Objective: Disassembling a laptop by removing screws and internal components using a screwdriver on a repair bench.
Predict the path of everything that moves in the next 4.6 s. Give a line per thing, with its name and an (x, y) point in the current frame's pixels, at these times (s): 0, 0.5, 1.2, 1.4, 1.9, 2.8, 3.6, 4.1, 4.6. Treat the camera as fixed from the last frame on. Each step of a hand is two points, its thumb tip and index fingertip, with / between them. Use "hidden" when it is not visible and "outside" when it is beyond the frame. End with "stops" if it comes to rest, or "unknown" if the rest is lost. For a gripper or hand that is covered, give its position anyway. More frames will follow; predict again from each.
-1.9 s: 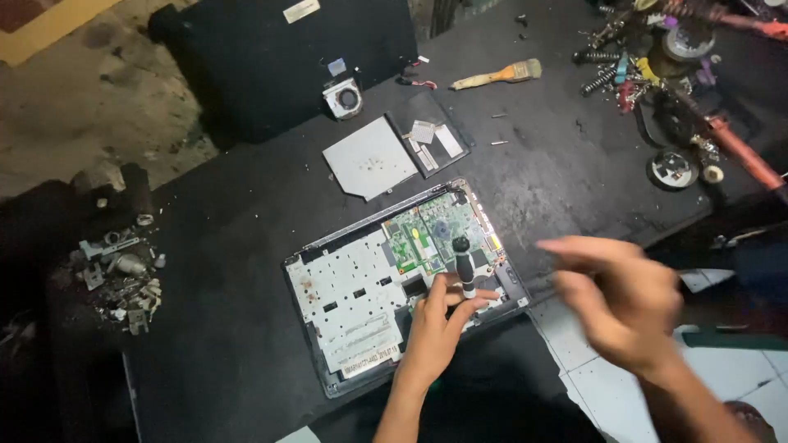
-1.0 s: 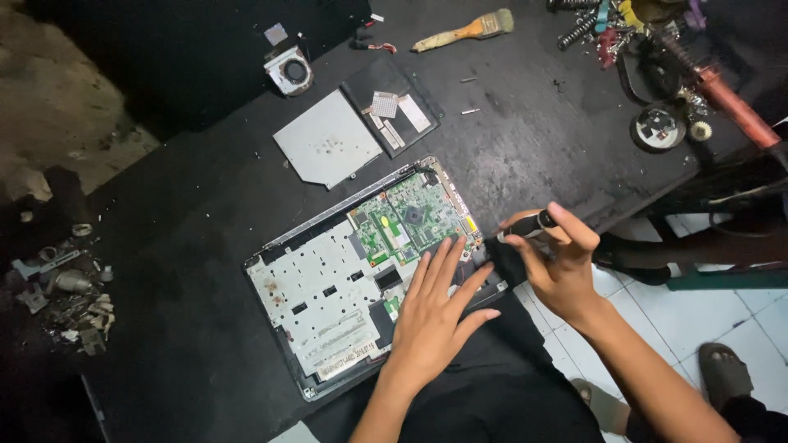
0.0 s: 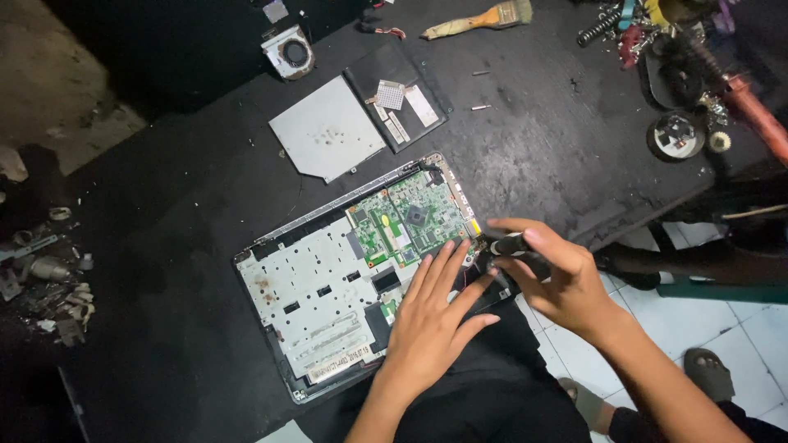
black and white screwdriver: (507, 246) (512, 250) (499, 217) (490, 225) (479, 231) (478, 232) (480, 231) (531, 257) (526, 264)
left hand: (499, 319)/(496, 272) (496, 316)/(497, 269) (462, 258)/(463, 250) (465, 256)/(462, 254) (465, 255)/(462, 254) (464, 256)/(462, 254) (462, 260)/(464, 260) (327, 141)/(334, 136) (332, 135)/(333, 136)
right hand: (500, 267)/(524, 234) (513, 265)/(532, 247) (499, 247)/(488, 243) (500, 247)/(493, 255) (505, 240)/(488, 252) (507, 236)/(485, 251) (524, 232)/(482, 244) (530, 277)/(524, 238) (518, 292)/(553, 218)

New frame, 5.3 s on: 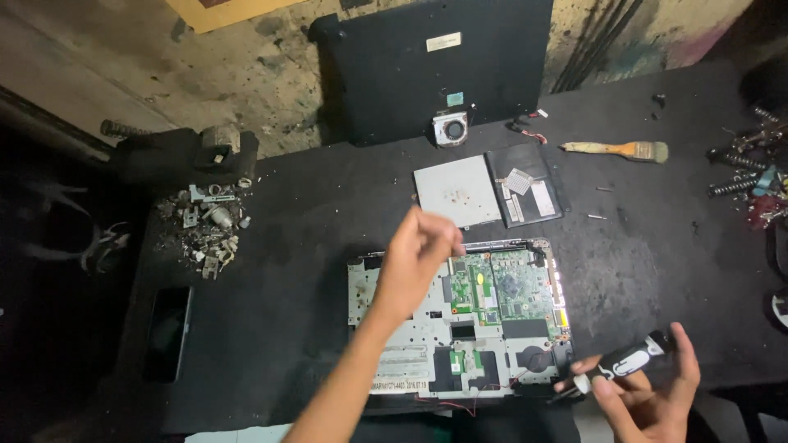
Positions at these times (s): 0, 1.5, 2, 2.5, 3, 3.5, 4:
black and white screwdriver: (619, 364) outside (486, 387) (432, 389) (406, 412) stops
left hand: (452, 234)/(446, 243) (457, 395)/(445, 382) (383, 384)/(383, 364) (394, 392)/(399, 364) (390, 395)/(402, 362) (398, 393)/(409, 357) (397, 395)/(409, 358)
right hand: (599, 382)/(676, 326) (510, 438)/(514, 412) (470, 385)/(519, 384) (428, 396)/(438, 373) (412, 421)/(405, 390) (385, 432)/(404, 414) (400, 414)/(400, 406)

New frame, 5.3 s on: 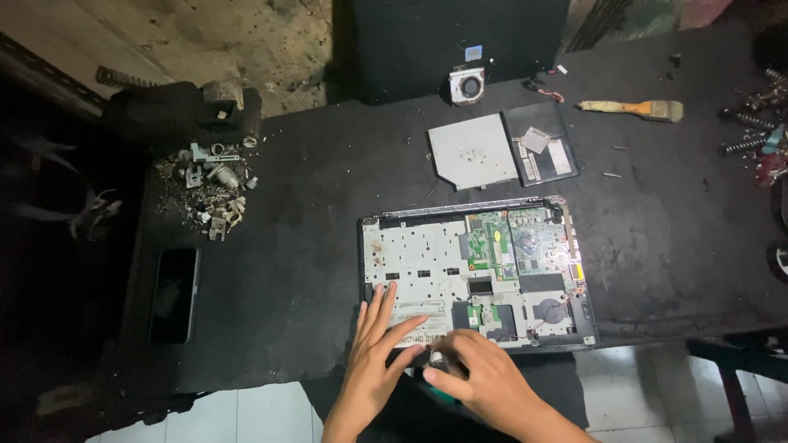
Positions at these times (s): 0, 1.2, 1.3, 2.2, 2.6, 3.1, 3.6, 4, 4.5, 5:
black and white screwdriver: (437, 362) (437, 357) (441, 356) (445, 362) (447, 348) (623, 368) (544, 408) stops
small square silver heatsink: (534, 140) (534, 140) (534, 140) (534, 140) (534, 140) (534, 140) (536, 140) (565, 134) (533, 218) (527, 241)
left hand: (420, 343)/(430, 314) (420, 344)/(430, 312) (421, 346)/(430, 313) (396, 347)/(368, 281) (398, 346)/(371, 278) (394, 267)/(392, 237) (532, 147)/(536, 123) (569, 141)/(557, 135) (544, 227)/(553, 214) (539, 236)/(543, 218)
right hand: (426, 368)/(433, 359) (449, 365)/(426, 357) (450, 362)/(434, 353) (438, 378)/(437, 346) (456, 360)/(445, 346) (618, 362)/(617, 310) (525, 383)/(510, 369) stops

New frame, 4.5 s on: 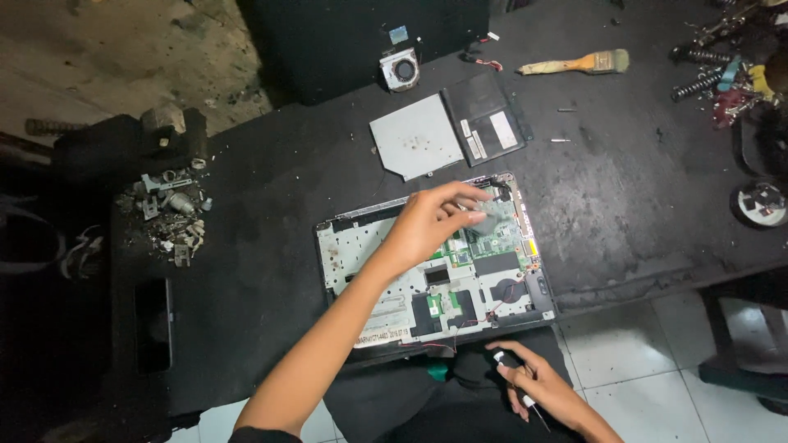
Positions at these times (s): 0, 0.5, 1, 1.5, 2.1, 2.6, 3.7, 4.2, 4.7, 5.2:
small square silver heatsink: (473, 206) (477, 226) stops
left hand: (481, 214)/(491, 199) (485, 221)/(488, 202) (490, 292)/(483, 235) (488, 286)/(480, 232) (487, 285)/(480, 233) (488, 284)/(480, 232) (487, 286)/(480, 233) (486, 285)/(480, 234) (487, 287)/(479, 233) (436, 170)/(436, 165)

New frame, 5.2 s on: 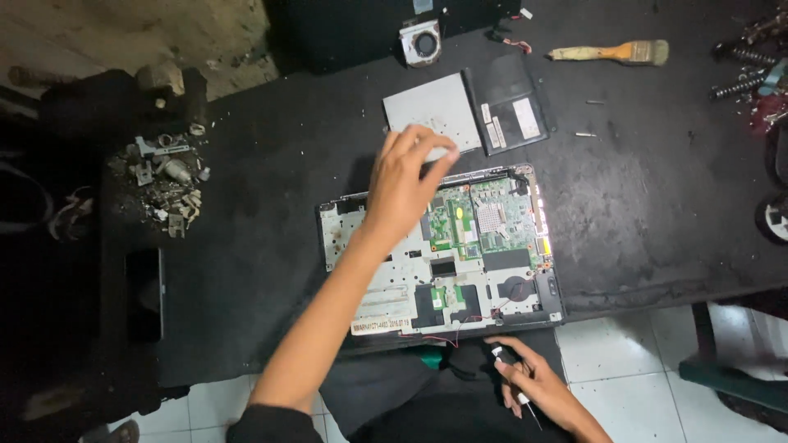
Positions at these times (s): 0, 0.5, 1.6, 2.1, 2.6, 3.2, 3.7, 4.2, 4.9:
black and white screwdriver: (511, 375) (514, 374) (566, 365) (567, 359) (572, 334) (551, 223) (541, 227) (529, 234) (528, 237)
left hand: (454, 156)/(453, 151) (460, 130)/(458, 128) (459, 328)/(472, 328) (470, 321)/(480, 321) (484, 303)/(496, 306) (492, 270)/(496, 216) (492, 268)/(492, 216) (496, 267)/(495, 218) (497, 274)/(497, 216)
right hand: (496, 362)/(482, 341) (498, 362)/(486, 341) (520, 367)/(521, 335) (515, 356)/(542, 327) (534, 313)/(629, 355) (528, 229)/(579, 204) (536, 242)/(570, 219) (513, 244)/(533, 210) (523, 241)/(522, 240)

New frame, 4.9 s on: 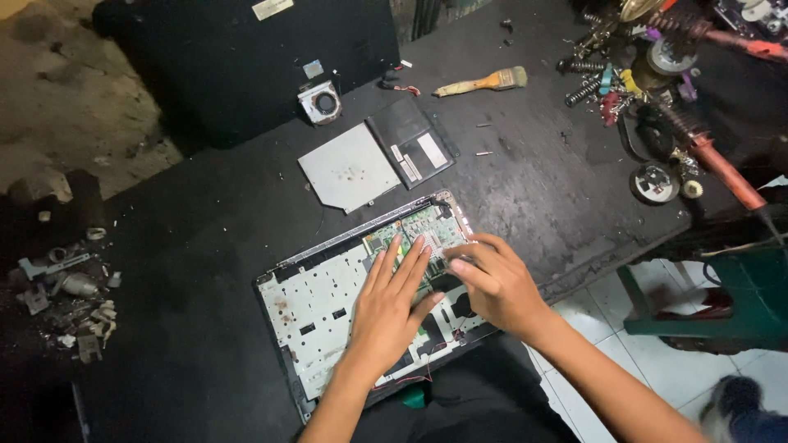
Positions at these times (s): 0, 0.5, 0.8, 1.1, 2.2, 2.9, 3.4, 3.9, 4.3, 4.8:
right hand: (459, 262)/(455, 266) (455, 260)/(452, 239) (453, 266)/(456, 248) (453, 264)/(451, 250) (452, 261)/(445, 238) (451, 266)/(448, 257) (451, 263)/(457, 246) (462, 264)/(455, 243) (453, 266)/(464, 242) (454, 262)/(451, 243)

